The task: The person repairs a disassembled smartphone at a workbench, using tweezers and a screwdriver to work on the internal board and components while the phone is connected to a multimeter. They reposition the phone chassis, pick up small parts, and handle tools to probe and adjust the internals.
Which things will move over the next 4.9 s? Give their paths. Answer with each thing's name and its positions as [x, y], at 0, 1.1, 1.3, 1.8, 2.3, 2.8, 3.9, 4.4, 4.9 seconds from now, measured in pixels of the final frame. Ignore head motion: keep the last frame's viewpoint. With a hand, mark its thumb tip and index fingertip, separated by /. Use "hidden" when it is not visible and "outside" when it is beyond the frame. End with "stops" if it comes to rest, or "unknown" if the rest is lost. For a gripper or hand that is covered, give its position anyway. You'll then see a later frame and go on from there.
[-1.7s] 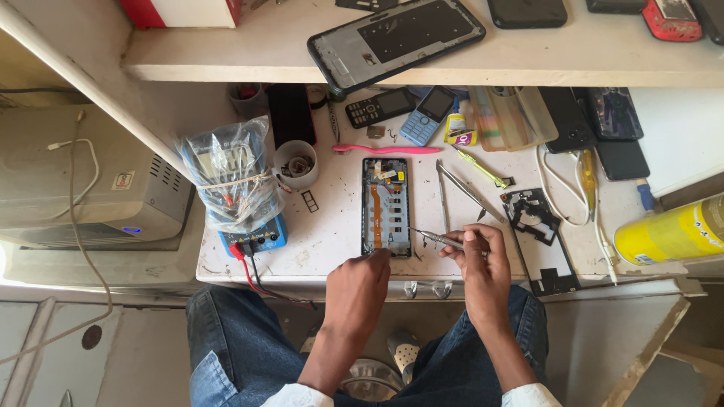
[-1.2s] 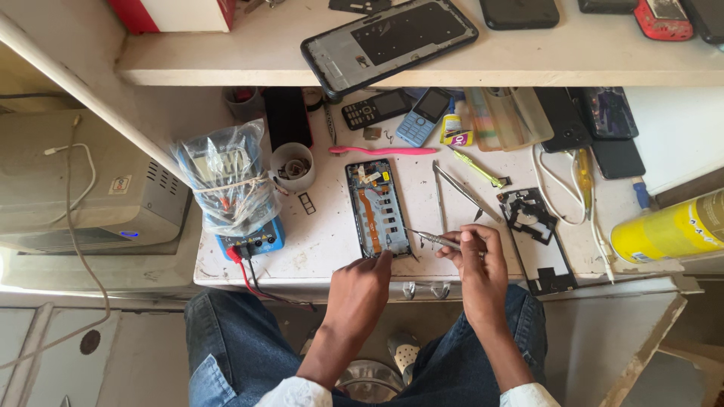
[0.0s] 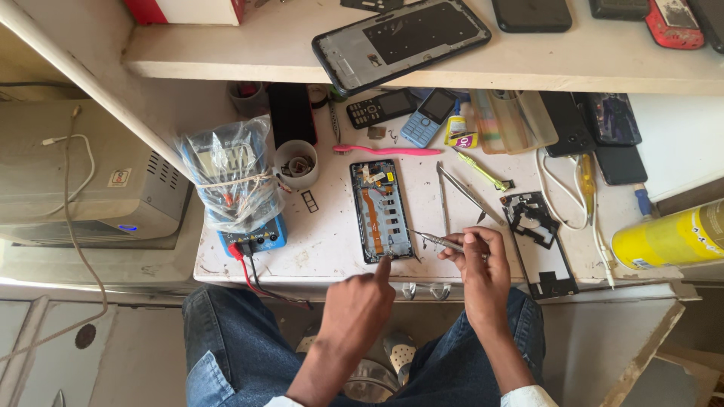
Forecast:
silver precision screwdriver: [446, 242] [446, 242] [446, 242] [445, 243] [445, 244] [445, 242] [410, 254] [378, 245] [400, 237]
left hand: [379, 292]/[380, 256] [367, 286]/[379, 255] [364, 298]/[377, 257] [369, 290]/[363, 283] [387, 295]/[374, 261] [384, 305]/[373, 259] [382, 311]/[373, 268] [380, 309]/[373, 268] [384, 304]/[374, 264]
right hand: [472, 238]/[465, 233] [471, 239]/[465, 234] [472, 239]/[466, 234] [473, 240]/[467, 235] [474, 240]/[468, 235] [474, 239]/[468, 234] [407, 246]/[411, 239] [386, 255]/[382, 249] [391, 239]/[398, 234]

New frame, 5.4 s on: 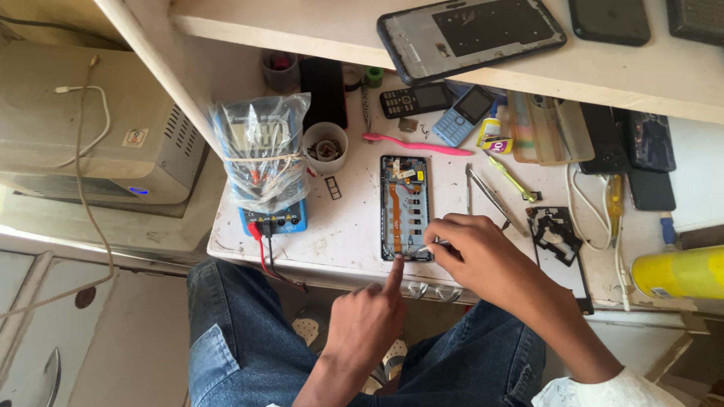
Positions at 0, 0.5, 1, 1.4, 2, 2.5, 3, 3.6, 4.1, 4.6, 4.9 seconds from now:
silver precision screwdriver: [436, 243] [454, 259] [487, 290] [485, 259] [476, 229] stops
left hand: [398, 298]/[396, 256] [383, 267]/[393, 255] [385, 264]/[393, 264] [390, 263]/[397, 248] [392, 262]/[390, 250] [399, 248]/[396, 238] [395, 250]/[394, 244] [393, 256]/[393, 248] [387, 253]/[395, 249] [381, 249]/[383, 247] [384, 251]/[382, 248]
right hand: [426, 248]/[433, 243] [451, 262]/[448, 254] [491, 296]/[489, 288] [484, 262]/[482, 254] [477, 244]/[476, 232] stops

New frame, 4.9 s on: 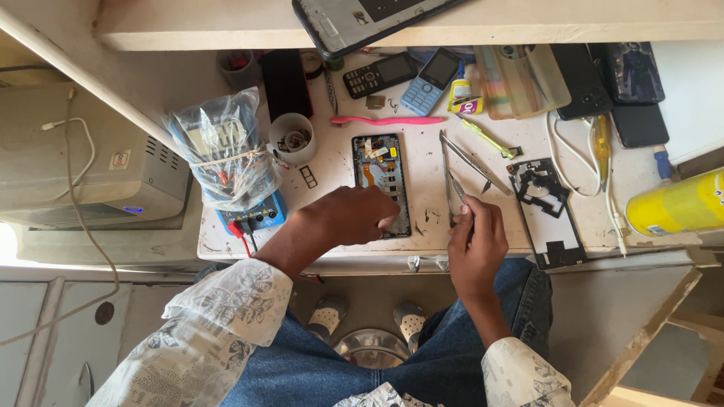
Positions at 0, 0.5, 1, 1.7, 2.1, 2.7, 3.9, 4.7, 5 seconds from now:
left hand: [375, 231]/[373, 229] [372, 237]/[380, 231] [368, 251]/[375, 241] [367, 260]/[377, 237] [366, 253]/[378, 226] [366, 258]/[377, 238] [332, 215]/[328, 211] [372, 250]/[371, 245] [376, 262]/[386, 266]

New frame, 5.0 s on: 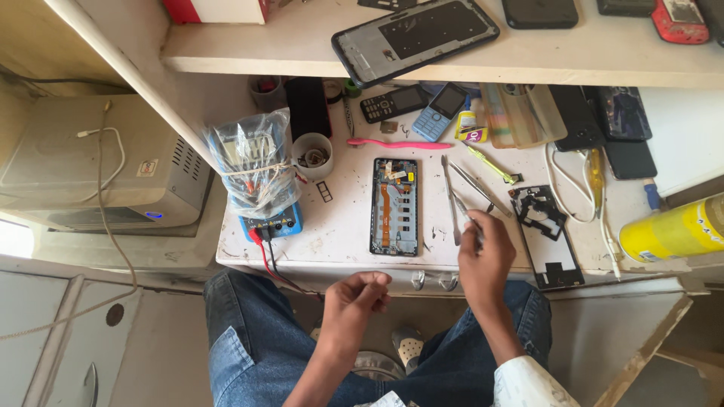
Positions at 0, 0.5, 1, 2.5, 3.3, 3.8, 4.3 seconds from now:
silver precision screwdriver: [467, 214] [438, 255] [429, 255] [427, 258] [427, 260] stops
left hand: [382, 279]/[391, 284] [385, 228]/[395, 235] [386, 227]/[393, 234] [385, 230]/[388, 238] [384, 230]/[386, 237] [384, 232]/[388, 239] [386, 237]/[385, 240]
right hand: [470, 224]/[471, 212] [443, 263]/[443, 253] [433, 267]/[434, 255] [432, 267]/[430, 258] [431, 268]/[429, 261] [434, 268]/[427, 262] [429, 272]/[429, 264]

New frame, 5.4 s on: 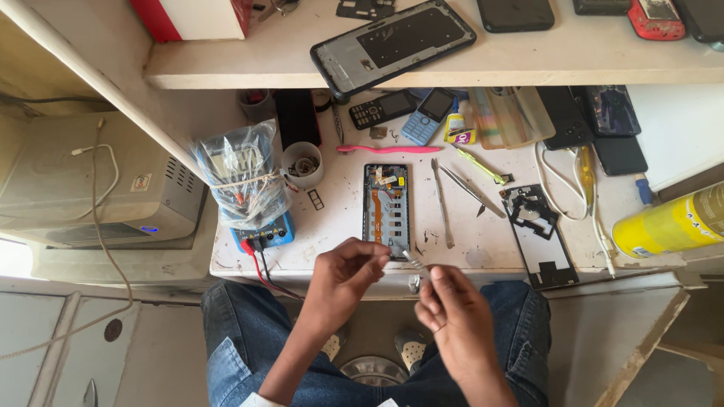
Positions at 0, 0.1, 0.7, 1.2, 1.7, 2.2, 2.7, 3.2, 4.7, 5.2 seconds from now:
silver precision screwdriver: [420, 268] [431, 263] [429, 267] [424, 267] [415, 255] [393, 244] [394, 241] [433, 247] [405, 246] [399, 242]
left hand: [383, 260]/[388, 254] [370, 257]/[373, 254] [397, 311]/[381, 262] [405, 312]/[386, 259] [382, 274]/[379, 247] [387, 264]/[391, 257] [386, 262]/[391, 251] stops
right hand: [439, 275]/[425, 276] [449, 271]/[437, 272] [434, 270]/[431, 269] [427, 267]/[427, 264] [413, 254]/[418, 251] [401, 245]/[397, 242] [397, 240]/[404, 237] [437, 249]/[438, 246] [406, 248]/[406, 243] [398, 239]/[408, 236]

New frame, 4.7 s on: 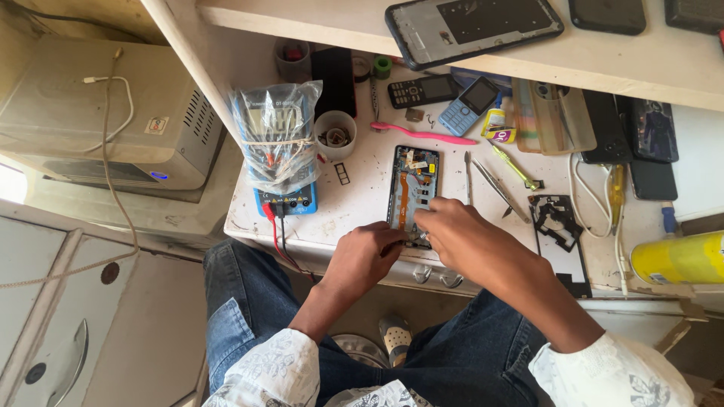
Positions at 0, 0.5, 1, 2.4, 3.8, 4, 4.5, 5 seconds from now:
left hand: [400, 249]/[406, 237] [401, 249]/[408, 237] [400, 251]/[407, 239] [412, 299]/[403, 244] [396, 277]/[402, 252] [395, 276]/[401, 253] [396, 281]/[409, 241] [415, 284]/[410, 245]

